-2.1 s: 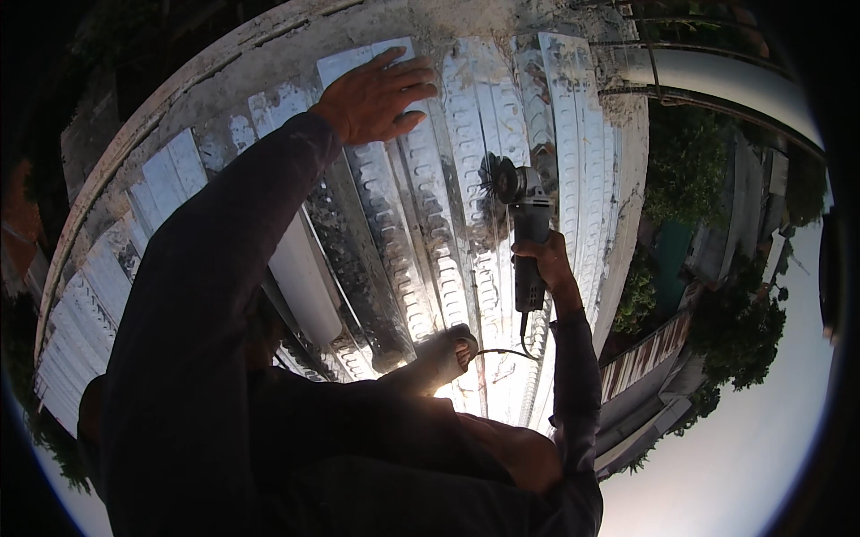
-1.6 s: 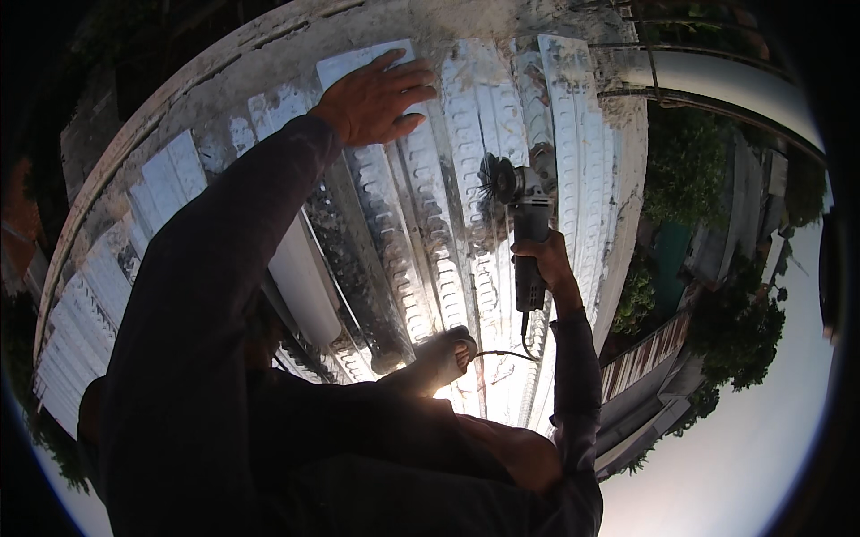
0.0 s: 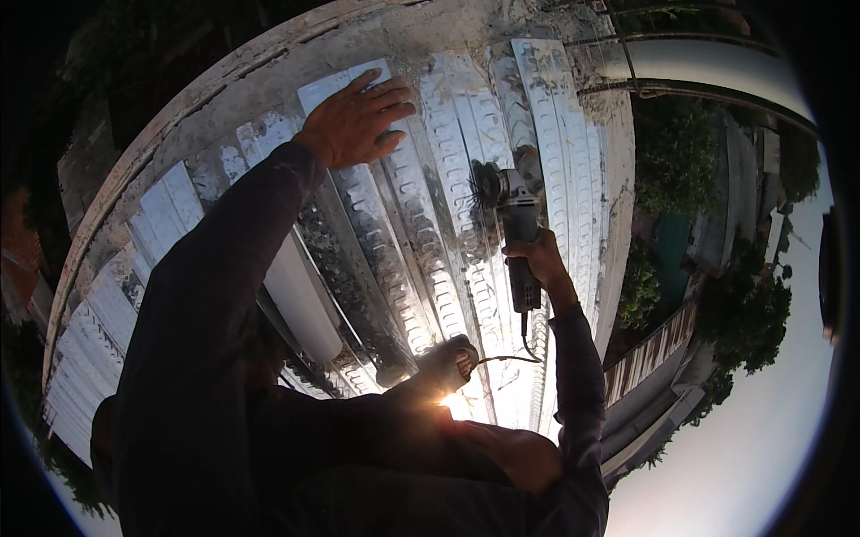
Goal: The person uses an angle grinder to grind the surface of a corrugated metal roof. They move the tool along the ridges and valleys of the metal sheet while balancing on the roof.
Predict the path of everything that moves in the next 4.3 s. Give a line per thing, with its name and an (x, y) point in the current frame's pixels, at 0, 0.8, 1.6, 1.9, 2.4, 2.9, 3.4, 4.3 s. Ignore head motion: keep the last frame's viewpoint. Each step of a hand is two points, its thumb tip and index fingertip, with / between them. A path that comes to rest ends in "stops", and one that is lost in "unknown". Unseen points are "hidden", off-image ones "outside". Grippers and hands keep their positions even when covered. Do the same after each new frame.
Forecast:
corded angle grinder: (520, 227) (531, 256) (496, 264) (477, 253) (471, 251) (468, 250) stops
left hand: (400, 135)/(409, 107) (390, 138)/(401, 110) (386, 140)/(398, 114) (383, 139)/(395, 113) unknown
right hand: (507, 250)/(510, 242) (514, 276)/(513, 270) (480, 268)/(471, 270) (463, 257)/(451, 259) (458, 254)/(448, 255) (457, 254)/(443, 255) (455, 252)/(447, 252) (451, 251)/(437, 251)

